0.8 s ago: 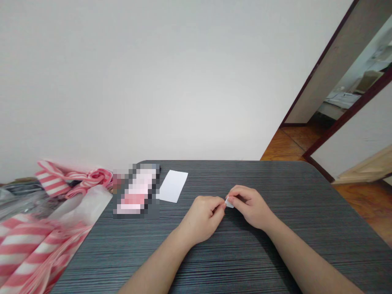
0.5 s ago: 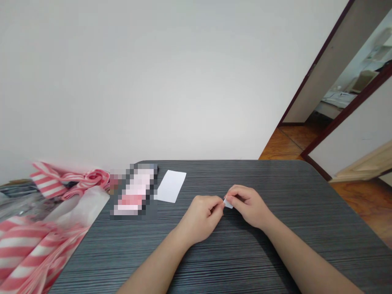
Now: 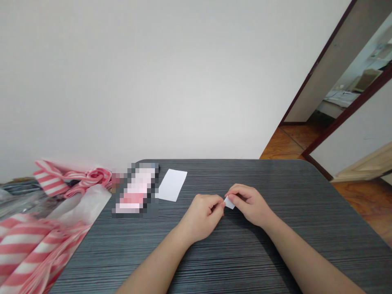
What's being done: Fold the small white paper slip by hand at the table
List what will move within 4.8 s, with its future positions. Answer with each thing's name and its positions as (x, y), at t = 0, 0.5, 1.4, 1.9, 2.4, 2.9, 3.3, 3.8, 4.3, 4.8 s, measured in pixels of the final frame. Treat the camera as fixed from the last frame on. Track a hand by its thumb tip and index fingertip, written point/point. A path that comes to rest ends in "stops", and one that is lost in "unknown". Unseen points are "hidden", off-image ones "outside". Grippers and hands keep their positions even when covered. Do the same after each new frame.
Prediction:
small folded white paper slip: (229, 203) (229, 202) (226, 198) (227, 199) (228, 200) (227, 201) (228, 205) (227, 198) (231, 188) (231, 190)
left hand: (223, 204)/(223, 218) (222, 204)/(221, 216) (225, 200)/(223, 209) (223, 199)/(226, 202) (222, 199)/(226, 206) (223, 201)/(224, 209) (226, 201)/(224, 213) (222, 198)/(223, 208) (137, 174)/(132, 172) (132, 196)/(122, 190)
right hand: (229, 197)/(227, 202) (229, 196)/(226, 200) (225, 207)/(220, 200) (231, 194)/(227, 197) (230, 194)/(226, 197) (229, 195)/(227, 195) (228, 196)/(226, 195) (229, 196)/(232, 206) (234, 189)/(236, 199) (233, 190)/(236, 201)

